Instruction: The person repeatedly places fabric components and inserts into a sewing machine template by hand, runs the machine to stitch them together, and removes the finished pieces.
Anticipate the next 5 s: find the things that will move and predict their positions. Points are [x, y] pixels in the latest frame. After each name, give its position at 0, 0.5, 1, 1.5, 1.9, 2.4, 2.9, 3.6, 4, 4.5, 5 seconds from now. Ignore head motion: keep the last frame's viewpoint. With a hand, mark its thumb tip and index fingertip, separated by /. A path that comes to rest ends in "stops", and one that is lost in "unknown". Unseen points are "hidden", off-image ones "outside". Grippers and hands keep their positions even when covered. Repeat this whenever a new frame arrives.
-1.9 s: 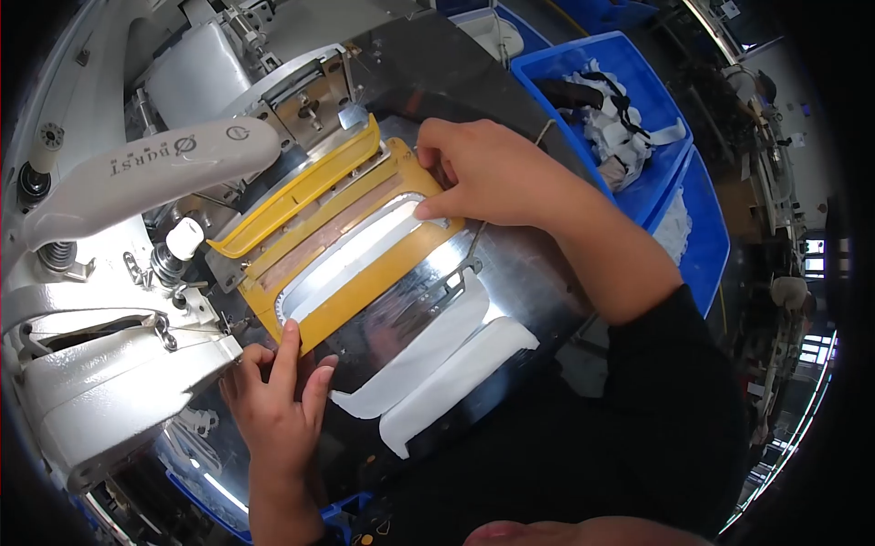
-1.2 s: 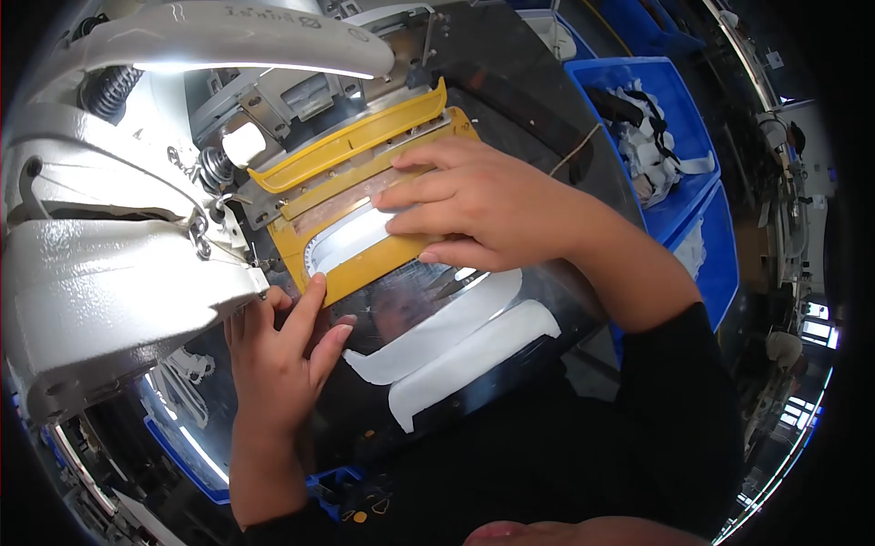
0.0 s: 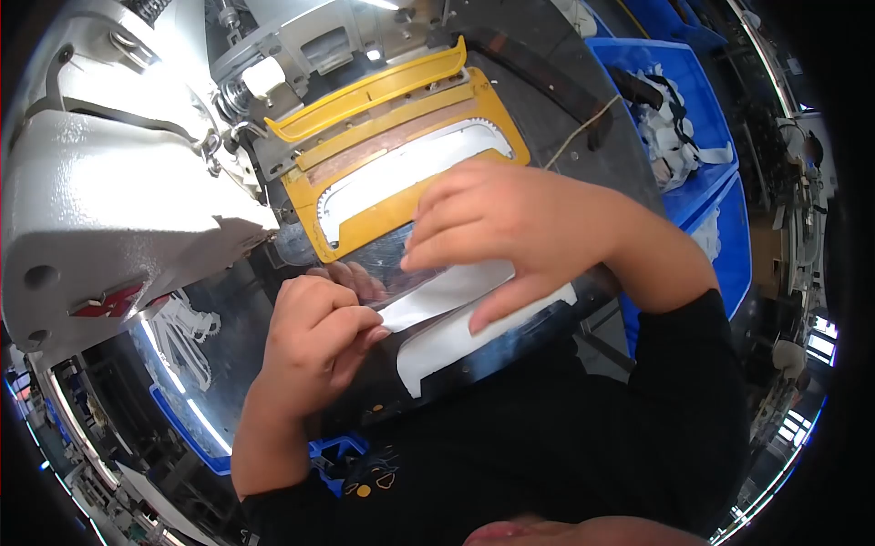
white curved fabric piece: [446, 292] [398, 177] [403, 171] [402, 171] [399, 172] [406, 169] [393, 176] [412, 164] [412, 164] [412, 164] hidden
dark plaid fabric piece: [540, 75] [540, 75] [540, 75] [540, 75] [540, 75] [540, 75] [540, 75] [540, 73] [536, 64] [394, 180] [381, 187]
left hand: [383, 333]/[371, 321] [297, 265]/[294, 230] [332, 272]/[315, 221] [343, 279]/[325, 234] [338, 278]/[323, 234] [335, 278]/[324, 232] [341, 278]/[326, 235] [339, 289]/[328, 243] [333, 291]/[326, 242] [336, 293]/[325, 260] [336, 284]/[327, 244]
right hand: [466, 298]/[432, 264] [452, 155]/[456, 142] [461, 142]/[462, 132] [470, 136]/[490, 134] [472, 137]/[506, 134] [492, 143]/[527, 125] [497, 178]/[474, 162] [525, 62]/[538, 49] [538, 36]/[549, 29] [413, 158]/[402, 150] [380, 170]/[386, 160]

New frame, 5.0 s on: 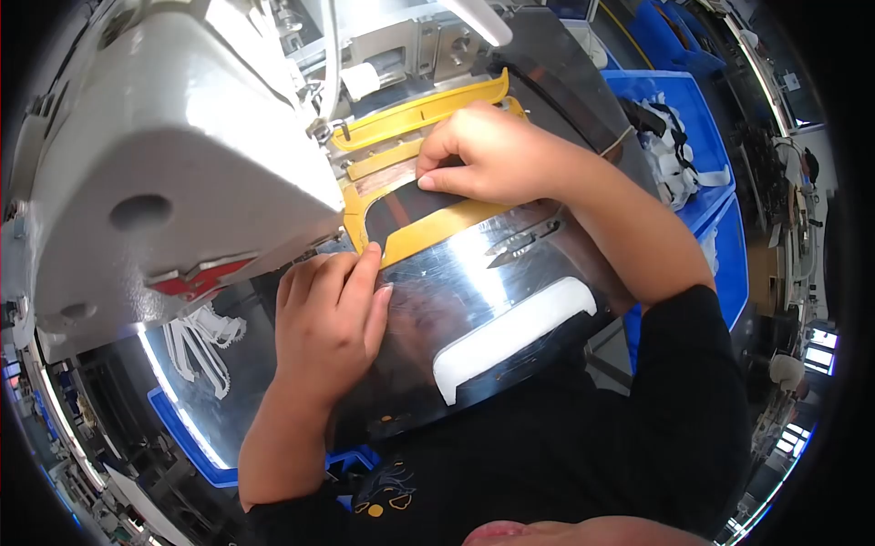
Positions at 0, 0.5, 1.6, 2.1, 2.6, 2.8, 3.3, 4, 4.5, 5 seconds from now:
yellow hinged sewing template: [427, 184] [427, 184] [427, 184] [427, 184] [427, 184] [427, 184] [437, 182] [425, 191] [376, 212] [376, 215]
dark plaid fabric piece: [424, 202] [417, 202] [456, 182] [452, 184] [452, 185] [453, 182] [465, 178] hidden hidden hidden
metal thread snips on a string: [522, 242] [522, 242] [522, 242] [522, 242] [522, 242] [522, 242] [522, 242] [522, 242] [522, 242] [455, 228]
left hand: [379, 292]/[375, 253] [382, 293]/[376, 251] [371, 281]/[373, 235] [375, 284]/[368, 242] [372, 287]/[366, 247] [376, 291]/[366, 252] [380, 290]/[373, 250] [389, 304]/[383, 270] [412, 315]/[389, 254] [408, 316]/[383, 254]
right hand: [427, 185]/[430, 177] [428, 185]/[427, 179] [506, 164]/[536, 158] [532, 172]/[559, 160] [552, 175]/[535, 171] [567, 188]/[565, 185] [544, 106]/[542, 102] [548, 201]/[523, 195] [495, 246]/[474, 231] [491, 235]/[481, 216]

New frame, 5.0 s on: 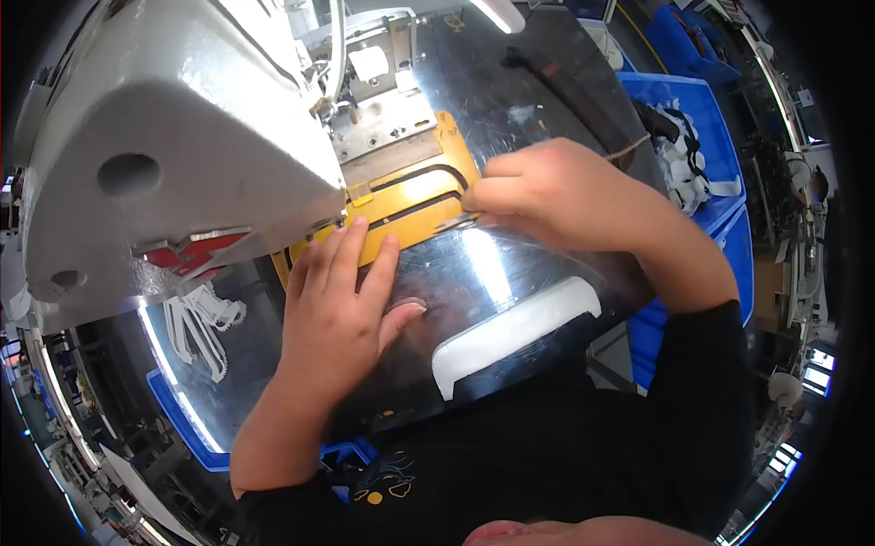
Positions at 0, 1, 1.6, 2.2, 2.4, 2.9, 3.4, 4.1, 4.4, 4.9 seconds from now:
yellow hinged sewing template: [383, 205] [380, 205] [377, 203] [375, 208] [373, 212] [368, 211] [383, 193] [424, 163] [417, 140] [416, 142]
metal thread snips on a string: [462, 220] [403, 180] [480, 267] [505, 284] stops
left hand: [410, 307]/[387, 243] [411, 308]/[388, 243] [406, 308]/[389, 244] [417, 311]/[390, 244] [420, 313]/[391, 244] [421, 311]/[388, 246] [424, 314]/[401, 239] [429, 321]/[417, 252] [421, 314]/[403, 247] [391, 292]/[352, 231]
right hand: [498, 229]/[489, 209] [439, 213]/[410, 197] [505, 269]/[475, 247] [470, 268]/[435, 231] [466, 272]/[431, 236] [456, 277]/[416, 244] [470, 274]/[426, 235] [483, 222]/[459, 189] [473, 193]/[449, 163] [474, 192]/[450, 165]

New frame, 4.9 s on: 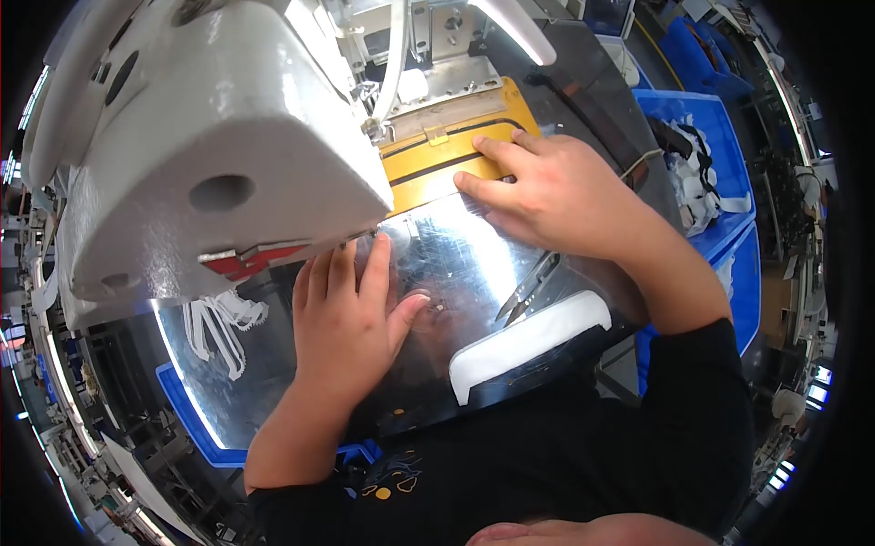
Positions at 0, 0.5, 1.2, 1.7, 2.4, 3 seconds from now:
yellow hinged sewing template: [442, 156] [441, 164] [418, 182] [381, 185] [383, 186] [362, 187]
left hand: [415, 299]/[380, 240] [408, 296]/[372, 236] [401, 291]/[362, 234] [392, 302]/[353, 235] [388, 308]/[351, 241] [380, 304]/[332, 231]
right hand: [498, 207]/[476, 180] [493, 213]/[471, 189] [486, 235]/[456, 209] [476, 241]/[452, 213] [459, 269]/[425, 234] [457, 270]/[426, 232]

